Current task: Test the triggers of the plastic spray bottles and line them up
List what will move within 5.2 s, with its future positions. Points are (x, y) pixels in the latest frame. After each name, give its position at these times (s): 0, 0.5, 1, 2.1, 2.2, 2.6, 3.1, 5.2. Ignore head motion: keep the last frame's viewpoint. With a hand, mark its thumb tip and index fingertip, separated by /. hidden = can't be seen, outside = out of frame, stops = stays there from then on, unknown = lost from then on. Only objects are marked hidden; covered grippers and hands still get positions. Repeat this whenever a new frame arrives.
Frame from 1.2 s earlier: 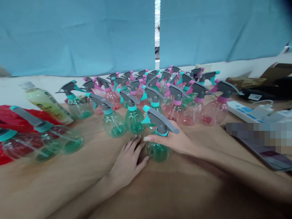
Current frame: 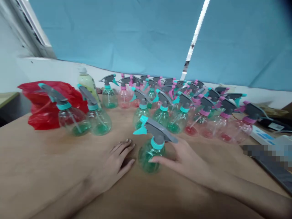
green spray bottle with grey and teal trigger: (154, 150) (122, 124) (120, 118) (120, 114) stops
green spray bottle with grey and teal trigger: (142, 112) (142, 112) (142, 112) (141, 115) (141, 114) (146, 132) (182, 159) (199, 138)
left hand: (133, 159)/(135, 146) (112, 158)/(115, 149) (114, 159)/(117, 148) (115, 158)/(117, 146) (115, 158)/(117, 146) (133, 159)/(128, 137) (182, 178)/(177, 145) (171, 157)/(173, 140)
right hand: (152, 159)/(151, 137) (115, 125)/(122, 115) (113, 117)/(120, 107) (135, 112)/(145, 105) (134, 112)/(144, 105) (137, 133)/(146, 120) (181, 159)/(181, 137) (191, 127)/(182, 123)

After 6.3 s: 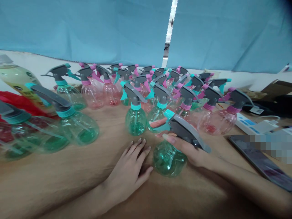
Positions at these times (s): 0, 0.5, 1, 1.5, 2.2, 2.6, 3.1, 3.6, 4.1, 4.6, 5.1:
right hand: (164, 139)/(154, 124) (164, 138)/(154, 127) (163, 138)/(154, 127) (164, 138)/(154, 127) (166, 135)/(162, 135) (167, 135)/(163, 138) (164, 138)/(157, 128) (162, 135)/(153, 124) (163, 135)/(153, 123) (162, 137)/(155, 126) (162, 137)/(156, 129)

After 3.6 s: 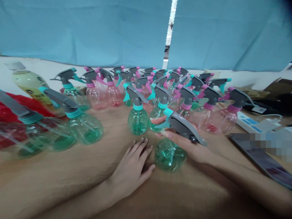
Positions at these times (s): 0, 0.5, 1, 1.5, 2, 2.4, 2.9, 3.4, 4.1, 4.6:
right hand: (163, 133)/(154, 123) (164, 133)/(155, 122) (163, 134)/(156, 125) (163, 135)/(157, 127) (166, 137)/(158, 126) (168, 132)/(163, 136) (167, 132)/(163, 132) (166, 133)/(160, 126) stops

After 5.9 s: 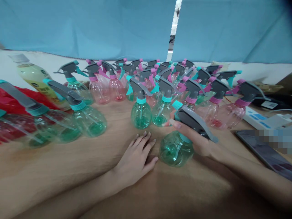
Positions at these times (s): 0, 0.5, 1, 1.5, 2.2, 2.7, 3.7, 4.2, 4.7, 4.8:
left hand: (157, 158)/(155, 141) (156, 158)/(155, 141) (157, 158)/(155, 141) (156, 158)/(155, 142) (156, 158)/(155, 142) (156, 157)/(155, 141) (156, 157)/(155, 141) (156, 156)/(155, 142) (152, 159)/(151, 145) (148, 161)/(148, 147)
right hand: (171, 123)/(169, 127) (170, 125)/(165, 119) (171, 125)/(164, 119) (170, 126)/(164, 121) (171, 124)/(167, 122) (172, 121)/(171, 128) (171, 124)/(165, 114) (170, 130)/(168, 123) (174, 148)/(175, 135) (173, 151)/(178, 138)

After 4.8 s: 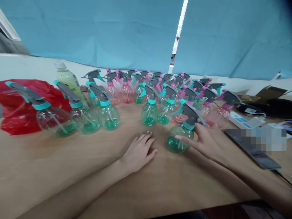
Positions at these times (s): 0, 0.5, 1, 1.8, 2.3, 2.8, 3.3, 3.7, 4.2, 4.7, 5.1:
green spray bottle with grey and teal trigger: (182, 132) (147, 130) (130, 113) (129, 109) stops
green spray bottle with grey and teal trigger: (150, 109) (150, 109) (150, 109) (150, 109) (150, 109) (150, 110) (161, 140) (183, 147) (186, 144) (185, 126) (184, 125)
left hand: (156, 150)/(155, 139) (129, 151)/(134, 145) (123, 150)/(129, 145) (122, 147)/(127, 143) (129, 144)/(135, 142) (131, 145)/(136, 140) (160, 155)/(154, 130) (183, 166)/(175, 136) (187, 169)/(179, 137) (166, 150)/(164, 134) (166, 150)/(165, 135)
right hand: (178, 136)/(181, 129) (140, 134)/(144, 122) (121, 115)/(128, 101) (134, 119)/(138, 108) (154, 113)/(157, 103) (145, 111)/(152, 103) (159, 146)/(161, 129) (181, 141)/(175, 119) (183, 131)/(177, 122) (178, 115)/(175, 113) (178, 114)/(177, 116)

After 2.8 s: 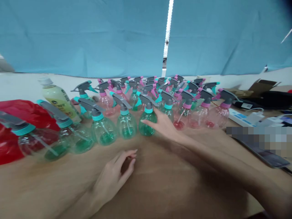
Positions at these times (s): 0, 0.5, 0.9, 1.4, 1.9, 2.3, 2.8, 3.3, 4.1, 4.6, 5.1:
green spray bottle with grey and teal trigger: (148, 118) (164, 152) (190, 158) (192, 153) (188, 133) stops
left hand: (132, 161)/(136, 155) (165, 168)/(155, 140) (192, 178)/(178, 145) (196, 182)/(182, 146) (170, 161)/(166, 142) (171, 160)/(167, 143) (171, 160)/(167, 144) (169, 159)/(166, 144) stops
right hand: (143, 121)/(150, 110) (162, 162)/(162, 140) (187, 156)/(176, 128) (188, 143)/(179, 133) (178, 124)/(175, 121) (179, 122)/(177, 124) (182, 121)/(183, 128) (180, 123)/(172, 120) (180, 124)/(172, 120) (180, 124)/(172, 120) (181, 121)/(181, 126)

